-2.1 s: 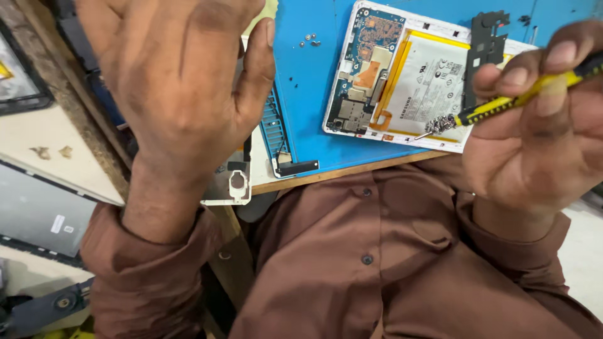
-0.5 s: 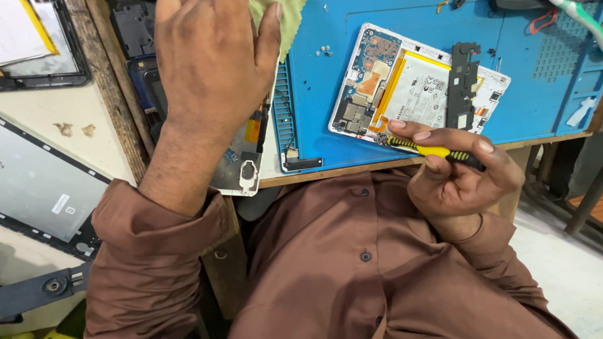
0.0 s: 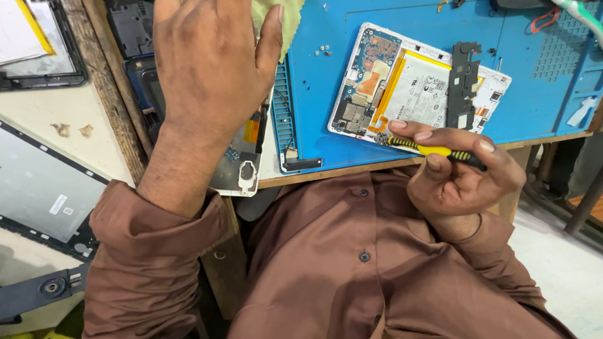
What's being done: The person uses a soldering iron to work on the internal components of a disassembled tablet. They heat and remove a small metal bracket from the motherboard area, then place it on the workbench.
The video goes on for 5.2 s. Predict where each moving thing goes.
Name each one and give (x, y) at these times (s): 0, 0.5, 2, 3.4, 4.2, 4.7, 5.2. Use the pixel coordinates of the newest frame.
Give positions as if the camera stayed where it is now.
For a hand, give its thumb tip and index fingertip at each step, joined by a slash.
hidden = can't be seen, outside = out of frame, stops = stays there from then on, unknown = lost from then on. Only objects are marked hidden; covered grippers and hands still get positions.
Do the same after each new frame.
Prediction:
yellow and black screwdriver: (433, 152) (428, 156) (387, 161) (382, 160) (395, 159) (403, 150) (400, 146)
left hand: (267, 19)/(244, 4) (270, 25)/outside (284, 26)/(256, 20) unknown
right hand: (437, 159)/(478, 140) (423, 159)/(468, 149) (391, 159)/(398, 161) (380, 166)/(390, 155) (387, 166)/(412, 157) (397, 163)/(442, 146) (397, 163)/(440, 137)

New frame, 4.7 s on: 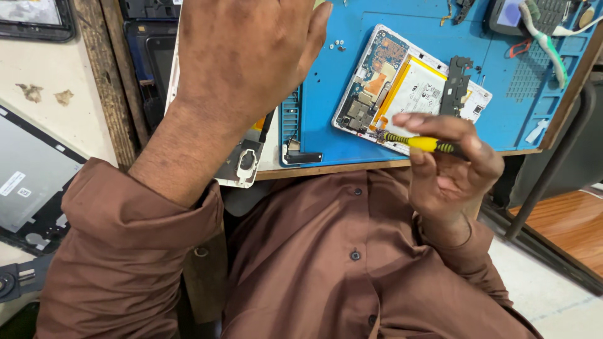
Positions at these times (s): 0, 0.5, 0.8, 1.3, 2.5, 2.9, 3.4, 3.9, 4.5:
yellow and black screwdriver: (422, 144) (420, 140) (420, 141) (425, 145) (473, 110) (473, 96) (481, 96) (488, 105) (455, 130)
left hand: (318, 7)/(292, 6) (311, 3)/outside (315, 7)/outside (315, 4)/outside (366, 111)/(361, 77) (371, 121)/(368, 91) (322, 76)/(317, 71) (315, 68)/(319, 58) (326, 62)/(298, 52)
right hand: (410, 158)/(469, 139) (412, 157)/(467, 131) (402, 166)/(462, 139) (400, 170)/(460, 140) (476, 114)/(542, 88) (476, 101)/(545, 69) (485, 102)/(552, 76) (485, 108)/(548, 86) (447, 138)/(530, 105)

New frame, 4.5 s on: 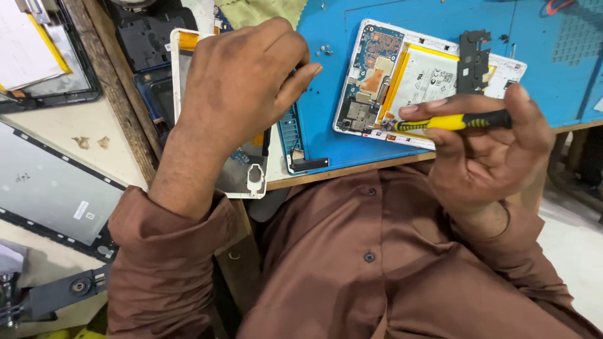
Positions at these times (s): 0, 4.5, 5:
yellow and black screwdriver: (447, 122) (377, 152) (378, 161)
right hand: (444, 130)/(520, 88) (383, 168)/(399, 146) (374, 173)/(406, 165)

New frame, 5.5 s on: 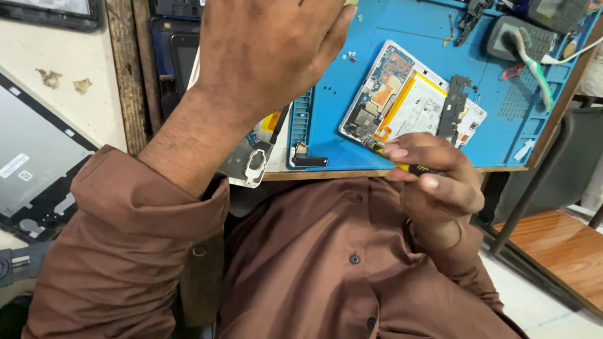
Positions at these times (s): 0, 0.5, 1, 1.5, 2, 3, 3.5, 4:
yellow and black screwdriver: (403, 164) (405, 164) (403, 158) (440, 139) (463, 110) (451, 99) (466, 99) (475, 108)
left hand: (334, 17)/(328, 5) (336, 14)/(330, 2) (337, 16)/(331, 2) (353, 24)/(326, 22) (361, 109)/(354, 78) (357, 101)/(361, 83) (335, 78)/(333, 68) (332, 79)/(333, 66)
right hand: (392, 170)/(428, 171) (411, 177)/(432, 167) (389, 179)/(420, 163) (448, 152)/(500, 130) (471, 119)/(530, 105) (456, 109)/(518, 87) (469, 110)/(531, 92) (473, 117)/(538, 102)

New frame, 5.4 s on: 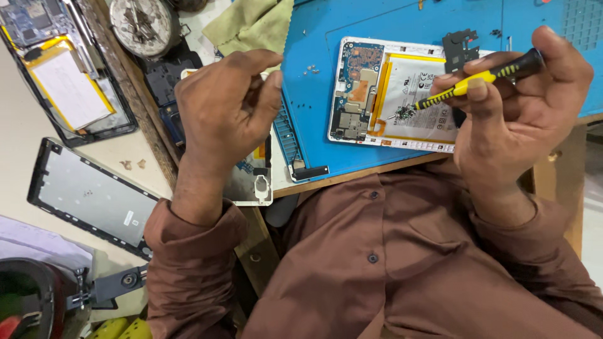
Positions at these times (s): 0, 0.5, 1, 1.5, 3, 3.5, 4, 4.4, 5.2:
yellow and black screwdriver: (468, 86) (466, 115) (441, 125) (420, 159) (414, 156) (419, 153) (414, 155) (409, 154) (409, 153)
left hand: (280, 71)/(274, 60) (325, 119)/(321, 72) (341, 130)/(341, 106) (338, 142)/(337, 103) (338, 139)/(332, 108) (339, 138)/(332, 109) (339, 138)/(333, 110) (339, 138)/(333, 113) (339, 139)/(330, 97)
right hand: (478, 85)/(532, 48) (472, 117)/(532, 89) (443, 133)/(484, 103) (424, 181)/(443, 160) (408, 167)/(411, 143) (416, 158)/(419, 140) (409, 161)/(414, 143) (406, 161)/(410, 147) (409, 159)/(410, 149)

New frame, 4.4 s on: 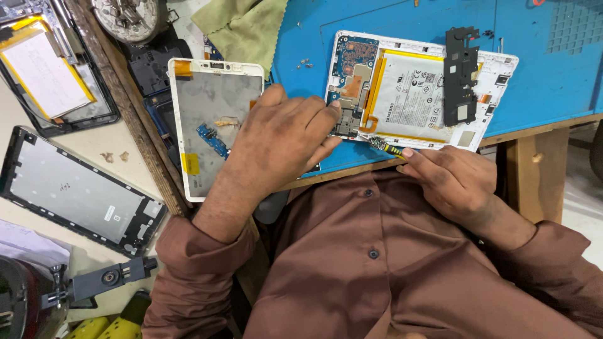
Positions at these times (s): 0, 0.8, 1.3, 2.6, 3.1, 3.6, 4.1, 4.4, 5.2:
yellow and black screwdriver: (407, 157) (407, 156) (417, 162) (431, 147) (431, 140) (422, 148) (426, 162) (408, 167) (409, 167)
left hand: (338, 141)/(332, 116) (338, 142)/(329, 100) (337, 142)/(327, 87) (330, 115)/(328, 102) (335, 123)/(328, 99) (334, 140)/(326, 106) stops
right hand: (404, 164)/(408, 151) (406, 162)/(409, 153) (415, 164)/(423, 149) (427, 157)/(429, 131) (422, 146)/(438, 123) (414, 153)/(426, 139) (417, 165)/(427, 152) (406, 169)/(413, 159) (405, 169)/(413, 158)

